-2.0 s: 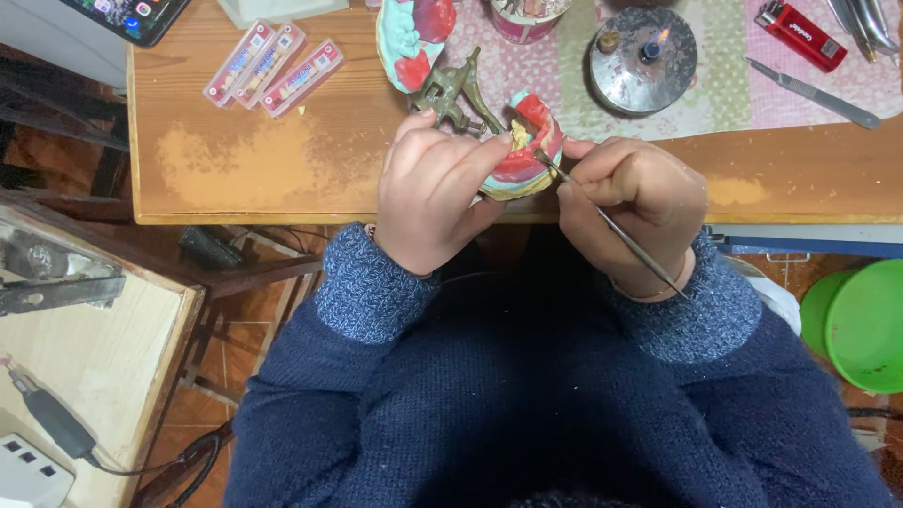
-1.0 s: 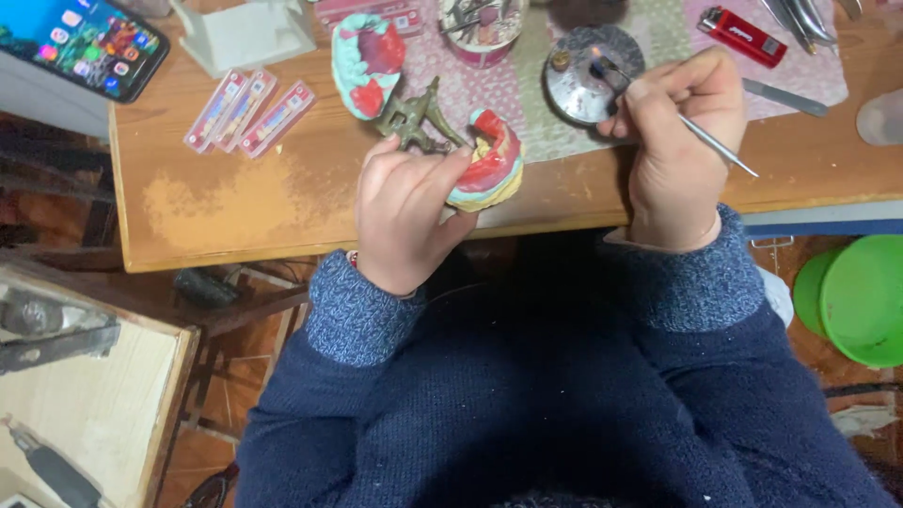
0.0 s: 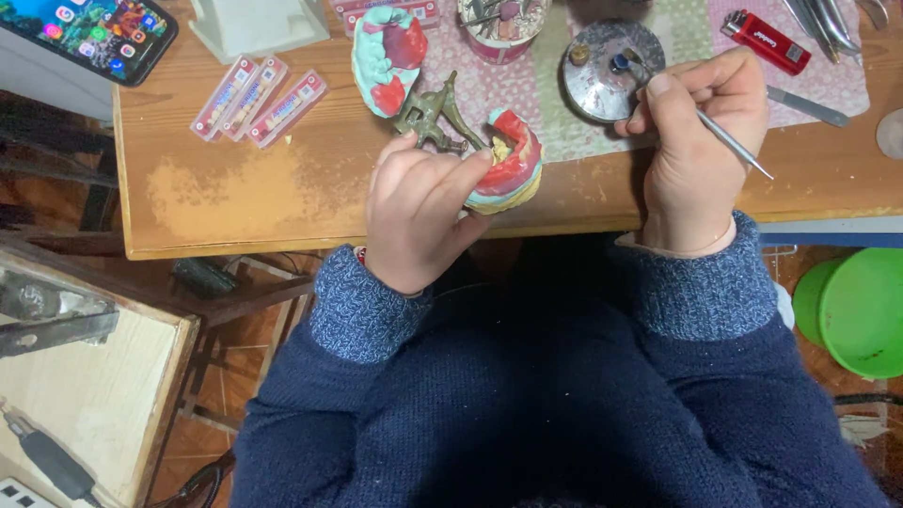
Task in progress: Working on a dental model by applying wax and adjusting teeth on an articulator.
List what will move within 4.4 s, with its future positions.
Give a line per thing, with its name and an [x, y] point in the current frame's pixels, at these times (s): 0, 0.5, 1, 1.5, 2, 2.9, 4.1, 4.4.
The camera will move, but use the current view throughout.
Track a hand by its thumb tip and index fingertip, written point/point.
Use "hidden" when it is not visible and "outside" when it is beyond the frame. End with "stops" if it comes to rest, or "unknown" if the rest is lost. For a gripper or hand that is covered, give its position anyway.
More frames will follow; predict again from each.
metal wax spatula: [701, 117] [610, 216] [588, 228] [585, 227] [581, 229] [787, 20] [699, 80] [697, 77]
articulator with dental casts: [483, 145] [480, 145] [479, 147] [479, 146] [477, 146] [477, 137] [440, 137] [443, 146]
left hand: [483, 212]/[486, 155] [478, 206]/[488, 152] [480, 210]/[490, 157] [483, 211]/[487, 156] [482, 207]/[486, 154] [476, 202]/[470, 151] [423, 206]/[385, 133] [293, 186]/[277, 166]
right hand: [662, 76]/[687, 88] [572, 176]/[607, 181] [541, 192]/[573, 205] [537, 192]/[570, 207] [531, 187]/[565, 205] outside [719, 106]/[715, 104] [706, 105]/[702, 91]

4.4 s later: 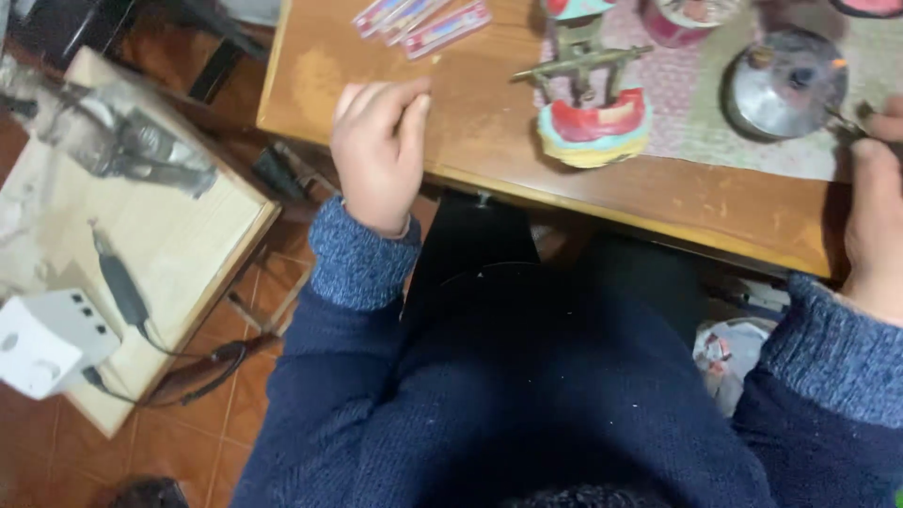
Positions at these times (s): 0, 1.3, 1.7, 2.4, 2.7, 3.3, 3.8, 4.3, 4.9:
metal wax spatula: [855, 128] [866, 143] stops
small artificial tooth: [436, 59] hidden hidden hidden [590, 118] [597, 118] [593, 119] stops
left hand: [431, 103]/[424, 79] [565, 84]/[553, 74] [637, 75]/[631, 41] [598, 70]/[599, 50] [579, 118]/[576, 103] [577, 119]/[581, 103] [580, 122]/[577, 107] [567, 118]/[573, 110] [579, 116]/[569, 111]
right hand: [853, 160]/[855, 145] [665, 109]/[657, 110] [651, 47]/[637, 81] [642, 54]/[622, 58] [629, 144]/[635, 76] [603, 182]/[615, 85] [598, 183]/[611, 82] stops

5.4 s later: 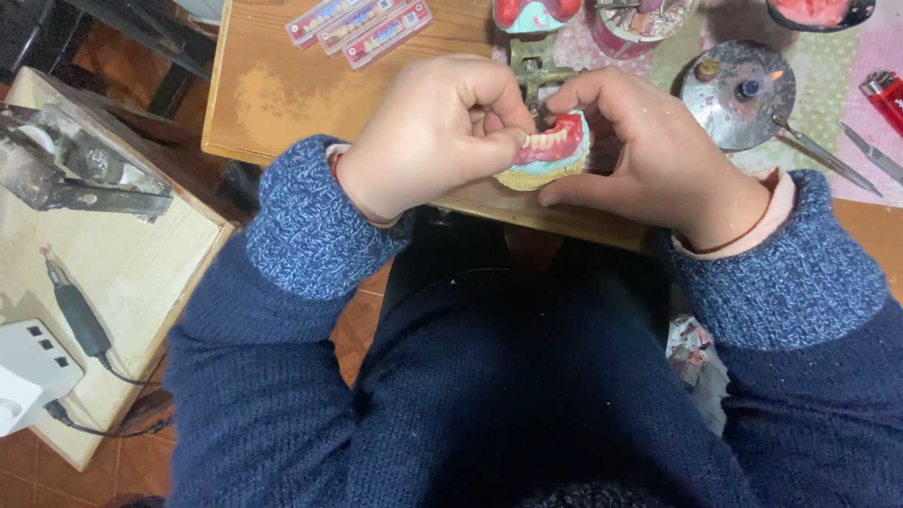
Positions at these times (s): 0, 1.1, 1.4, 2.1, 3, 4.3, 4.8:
left hand: [518, 140]/[523, 132] [520, 143]/[515, 136] [516, 143]/[523, 134] [544, 206]/[545, 127] [542, 197]/[541, 130] [542, 196]/[530, 125] [544, 195]/[529, 118]
right hand: [545, 202]/[559, 106] [544, 200]/[561, 105] [546, 202]/[565, 111] [565, 193]/[572, 124] [565, 189]/[568, 130] [564, 190]/[562, 132] [564, 190]/[565, 137]

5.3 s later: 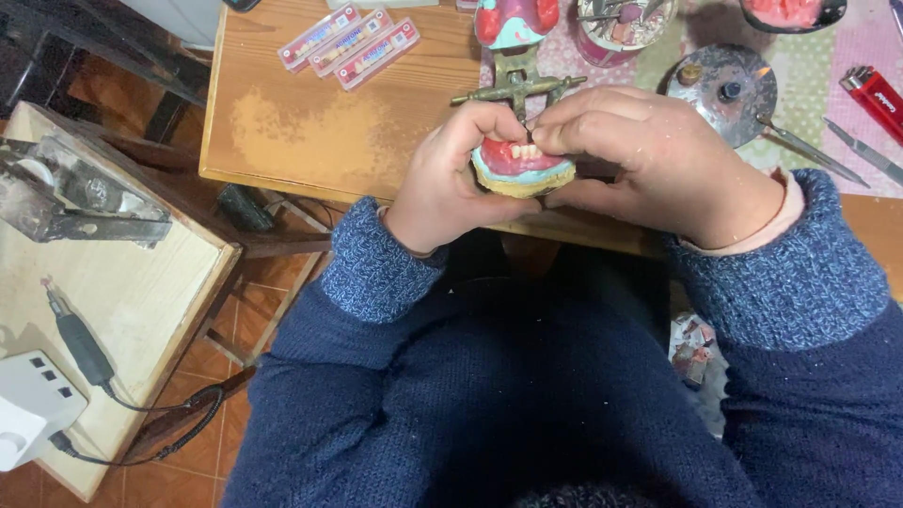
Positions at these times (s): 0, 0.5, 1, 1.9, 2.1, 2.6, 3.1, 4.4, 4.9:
left hand: [533, 203]/[514, 130] [534, 203]/[514, 128] [535, 204]/[512, 130] [533, 204]/[523, 138] [533, 204]/[525, 138] [532, 205]/[524, 140] [506, 161]/[510, 141] [507, 150]/[505, 146] [518, 154]/[513, 140]
right hand: [554, 198]/[544, 149] [556, 199]/[547, 150] [556, 196]/[545, 138] [549, 199]/[546, 144] [548, 198]/[544, 144] [550, 198]/[545, 144] [545, 202]/[552, 131] [545, 199]/[560, 115] [549, 197]/[560, 120]

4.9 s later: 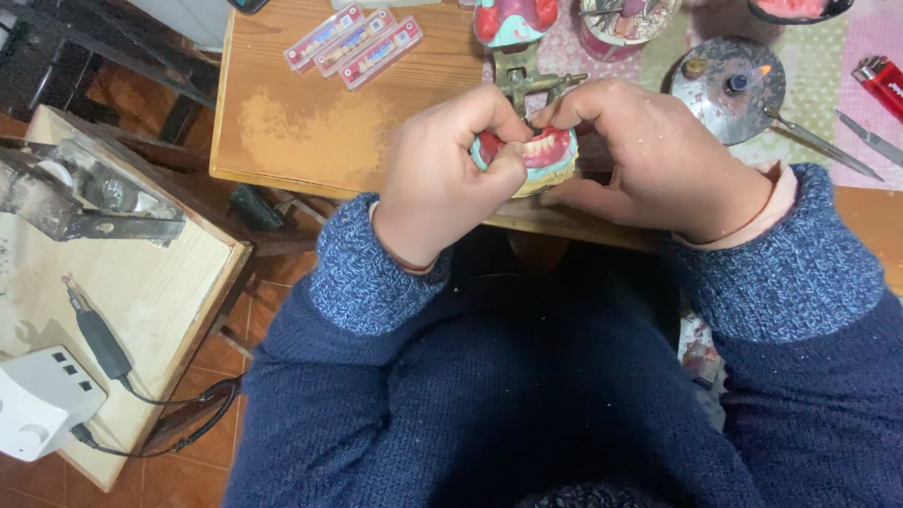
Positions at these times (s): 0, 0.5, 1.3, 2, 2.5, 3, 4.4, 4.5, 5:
left hand: [520, 150]/[515, 136] [520, 146]/[508, 139] [513, 152]/[504, 138] [541, 210]/[520, 131] [540, 205]/[520, 136] stops
right hand: [552, 193]/[562, 115] [550, 197]/[562, 114] [551, 196]/[552, 121] [549, 185]/[534, 152] [552, 186]/[537, 153] [544, 188]/[535, 165] [552, 192]/[534, 161] [548, 193]/[529, 162] [548, 191]/[516, 165]

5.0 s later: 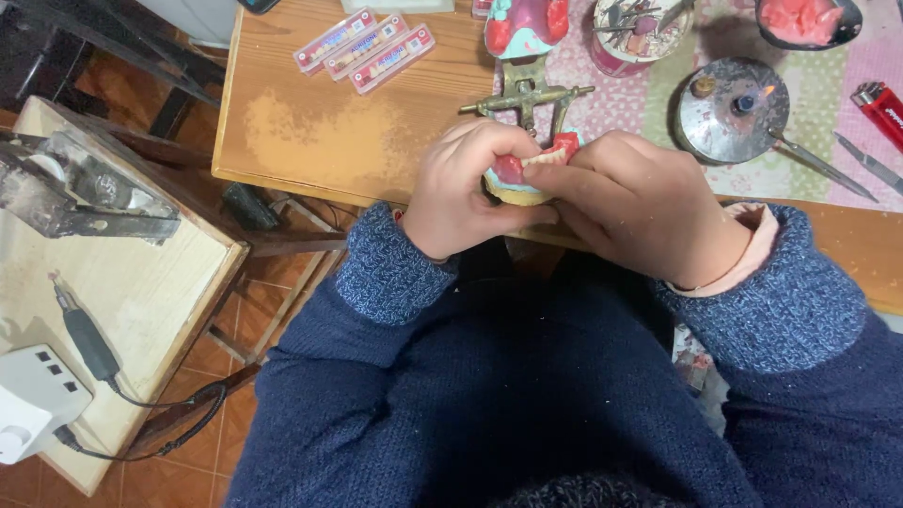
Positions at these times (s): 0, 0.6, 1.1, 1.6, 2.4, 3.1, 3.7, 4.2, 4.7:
articulator with dental casts: [531, 135] [531, 135] [533, 137] [533, 138] [531, 135] [534, 173] [536, 181] [537, 172] [535, 183]
left hand: [550, 209]/[527, 152] [551, 212]/[529, 149] [511, 163]/[516, 147] [516, 163]/[513, 150] [540, 212]/[540, 145] [545, 225]/[546, 171] [540, 249]/[535, 180] [517, 74]/[553, 62] [518, 178]/[558, 105]
right hand: [556, 202]/[527, 175] [557, 202]/[528, 174] [557, 213]/[568, 141] [554, 207]/[564, 137] [566, 195]/[576, 122] [562, 214]/[571, 144] [552, 233]/[555, 168] [556, 230]/[581, 135] [562, 246]/[568, 118]

